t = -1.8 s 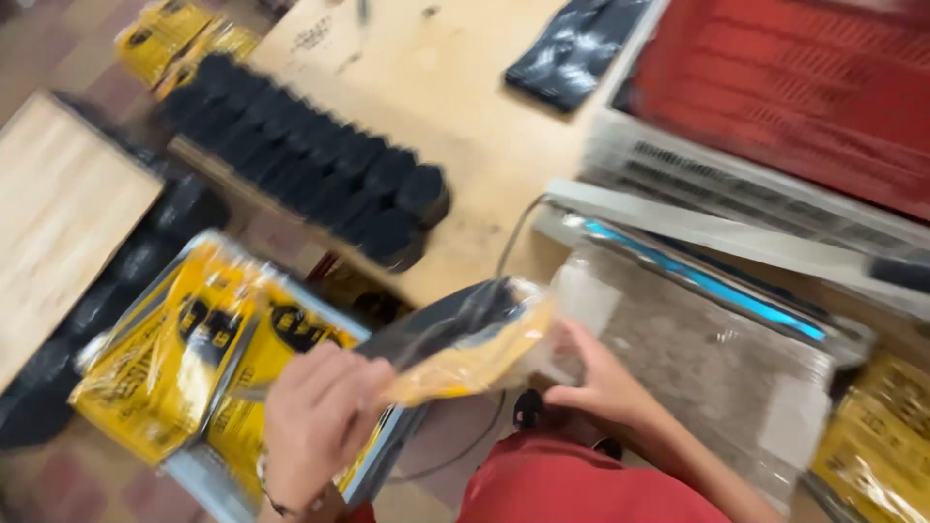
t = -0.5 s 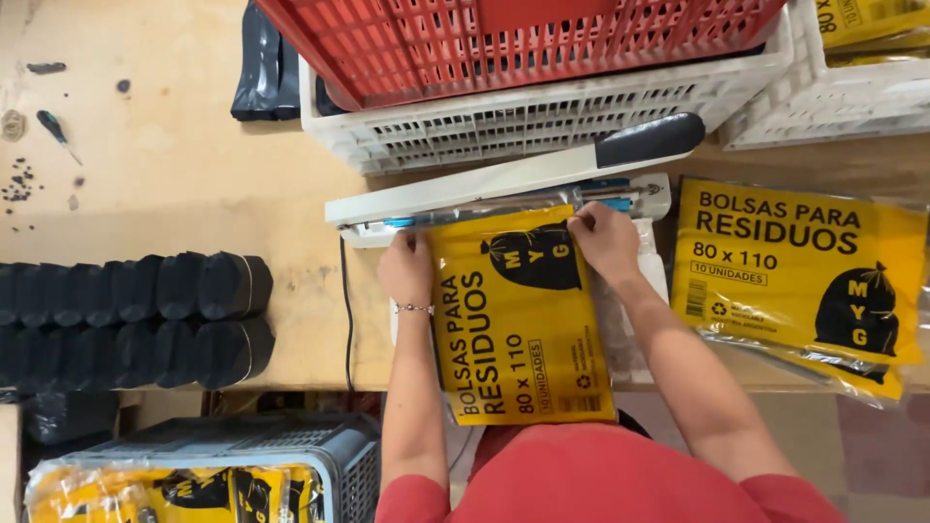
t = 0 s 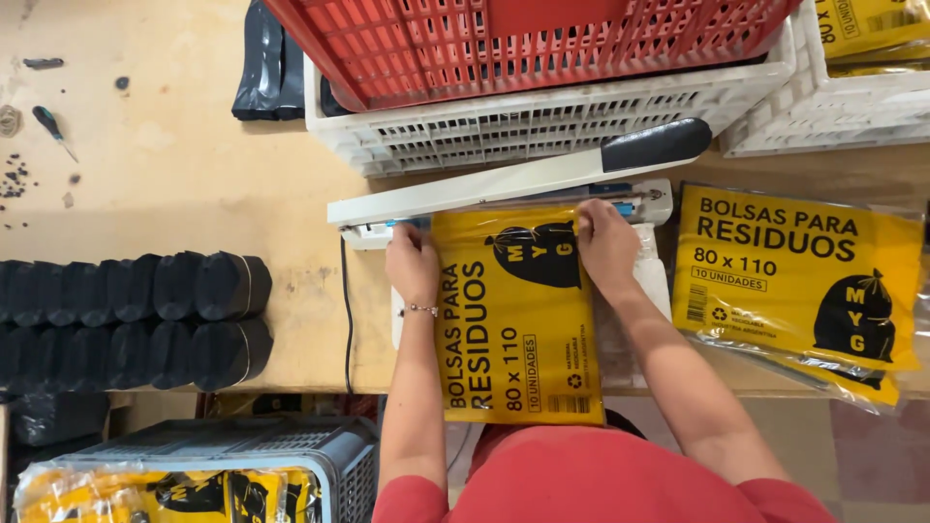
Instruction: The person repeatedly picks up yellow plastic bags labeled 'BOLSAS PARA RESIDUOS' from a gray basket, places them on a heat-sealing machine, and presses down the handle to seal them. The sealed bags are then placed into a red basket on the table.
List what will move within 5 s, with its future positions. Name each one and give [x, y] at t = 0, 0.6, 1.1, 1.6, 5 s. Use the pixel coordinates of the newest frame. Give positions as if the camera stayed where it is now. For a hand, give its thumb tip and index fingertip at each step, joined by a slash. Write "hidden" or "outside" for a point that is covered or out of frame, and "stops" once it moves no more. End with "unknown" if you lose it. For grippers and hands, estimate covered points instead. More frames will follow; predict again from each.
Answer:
yellow garbage bag pack: [514, 315] [517, 315] [519, 317] [519, 312] outside
white heat sealer handle with black grip: [519, 177] [513, 183] [496, 201] [503, 201] [511, 197]
left hand: [423, 238]/[417, 239] [425, 234]/[420, 234] [427, 235]/[417, 238] [425, 324]/[404, 312] [395, 331]/[353, 313]
right hand: [581, 217]/[583, 215] [502, 164]/[509, 160] [505, 173]/[525, 178] [511, 171]/[531, 179] outside

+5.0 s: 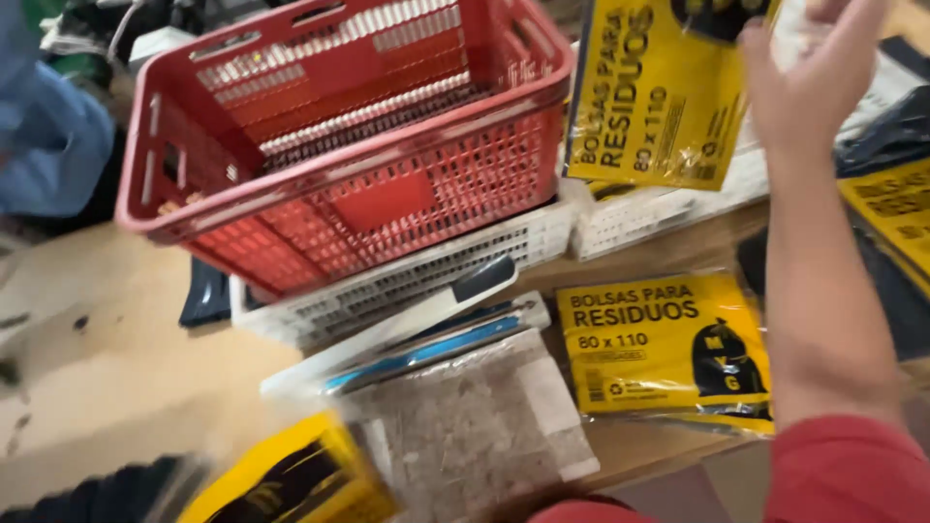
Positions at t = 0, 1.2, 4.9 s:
yellow garbage bag pack: [664, 80] [602, 145] [602, 145]
yellow garbage bag pack: [291, 479] [476, 452] [478, 426]
left hand: [314, 466]/[279, 462] [365, 388]/[362, 395] unknown
right hand: [746, 34]/[801, 12] [491, 343]/[498, 343] [487, 422]/[515, 395]

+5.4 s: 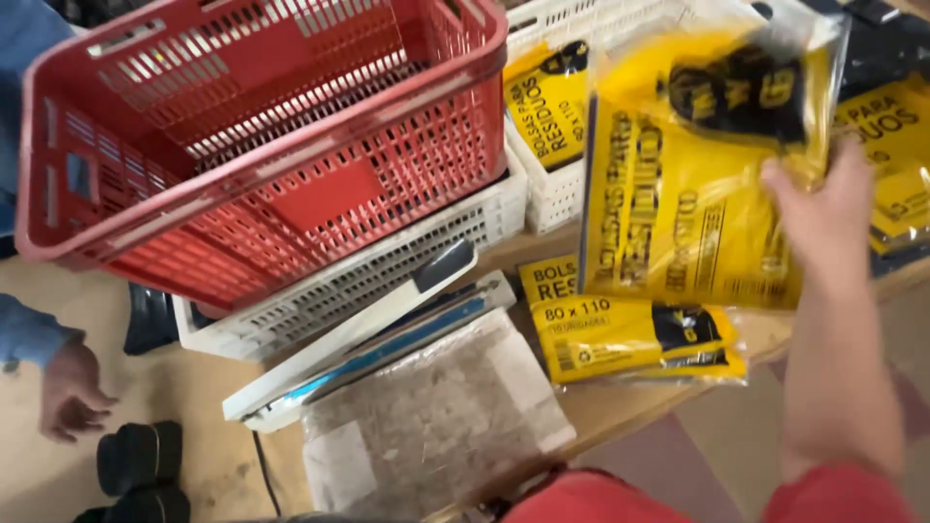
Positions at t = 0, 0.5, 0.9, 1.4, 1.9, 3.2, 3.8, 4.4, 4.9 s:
yellow garbage bag pack: [708, 174] [574, 111] stops
yellow garbage bag pack: hidden [375, 423] [437, 432] [444, 454] [449, 459] [450, 444] [448, 437] [456, 442] [439, 443]
yellow garbage bag pack: hidden [339, 450] outside stops
right hand: [755, 157]/[783, 141] [542, 273]/[534, 257] [457, 408]/[472, 357] [462, 416]/[478, 370] [482, 432]/[497, 394] [459, 324]/[465, 318] [457, 319]/[462, 310] [369, 315]/[392, 307] [361, 333]/[393, 308]

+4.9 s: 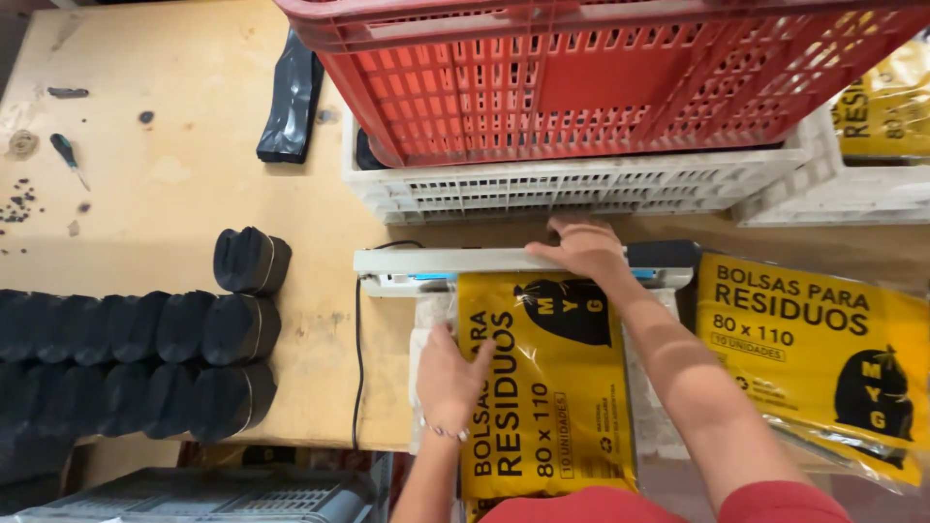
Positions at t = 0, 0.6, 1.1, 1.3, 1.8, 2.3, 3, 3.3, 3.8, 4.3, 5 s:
yellow garbage bag pack: [543, 385] [538, 382] [540, 381] [544, 388] [548, 392] [608, 392] outside [910, 89] stops
yellow garbage bag pack: outside outside outside outside outside outside [576, 389] [562, 404] [535, 399] [532, 387] [529, 379]
white heat sealer handle with black grip: [523, 259] [522, 254] [521, 256] [524, 262] [547, 249] [547, 249] [547, 249] [547, 249] [547, 249] [547, 249] [529, 260]
left hand: [489, 337]/[451, 329] [482, 358]/[460, 367] [490, 351]/[460, 356] [490, 352]/[459, 357] [490, 360]/[467, 364] [538, 383]/[530, 381] [460, 358]/[429, 354] [457, 344]/[444, 345] [444, 297]/[441, 303] [444, 287]/[441, 289] [445, 281]/[441, 287]
right hand: [521, 244]/[550, 230] [522, 243]/[552, 238] [521, 245]/[549, 231] [524, 247]/[549, 233] [569, 277]/[568, 274] [659, 387]/[682, 355] outside outside/[922, 201] [588, 296]/[595, 293] [600, 282]/[612, 278] [538, 224]/[553, 226]

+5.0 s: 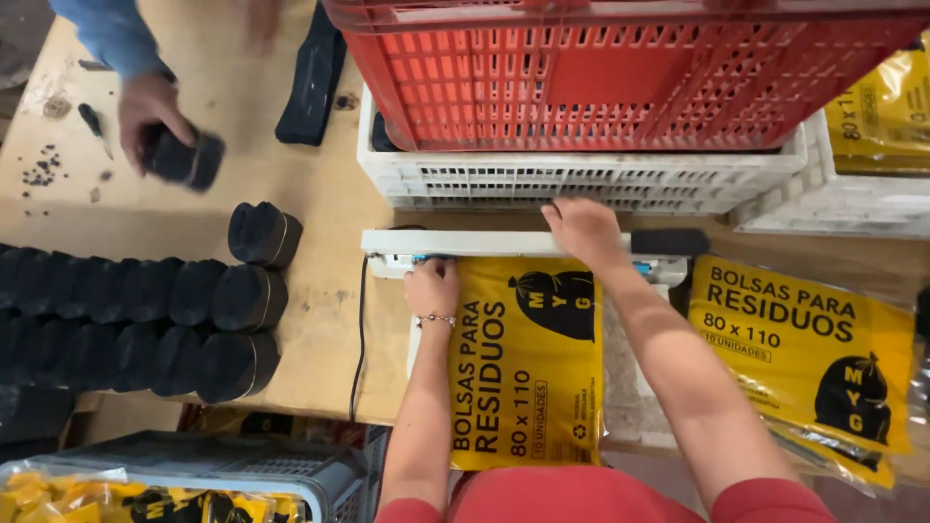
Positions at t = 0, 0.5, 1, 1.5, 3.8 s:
yellow garbage bag pack: [526, 363] [527, 356] [547, 330] [547, 330] [926, 309]
white heat sealer handle with black grip: [533, 243] [528, 247] [497, 239] [498, 230] [534, 230]
left hand: [451, 262]/[447, 269] [455, 283]/[442, 286] [311, 436]/[312, 432] outside unknown
right hand: [544, 209]/[558, 213] [540, 210]/[556, 209] [547, 202]/[569, 205] [559, 190]/[577, 193] outside

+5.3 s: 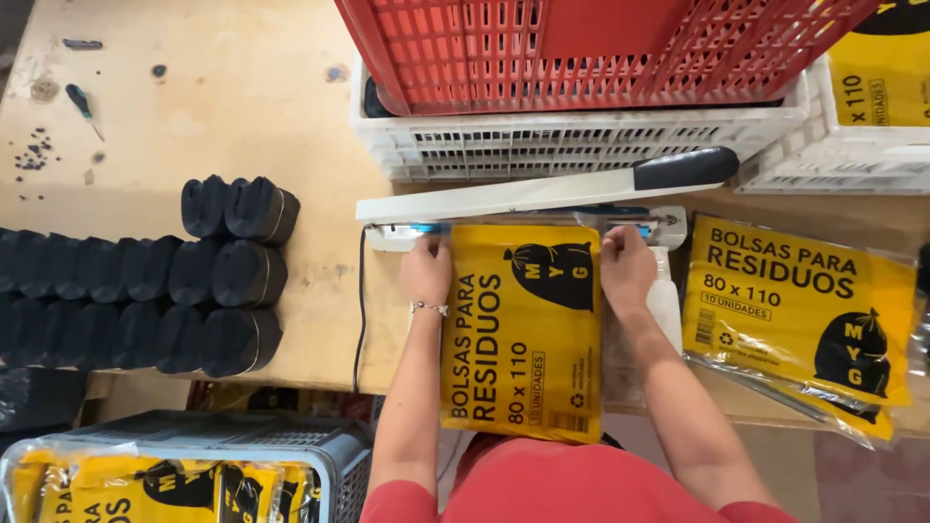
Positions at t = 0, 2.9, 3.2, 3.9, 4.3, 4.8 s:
yellow garbage bag pack: [523, 330] [523, 321] [512, 320] [888, 263] [919, 73] [907, 76]
yellow garbage bag pack: hidden hidden hidden [508, 328] [548, 313] [526, 342]
right hand: [607, 242]/[609, 240] [547, 268]/[562, 231] [546, 325]/[588, 305] outside outside [580, 269]/[594, 261]

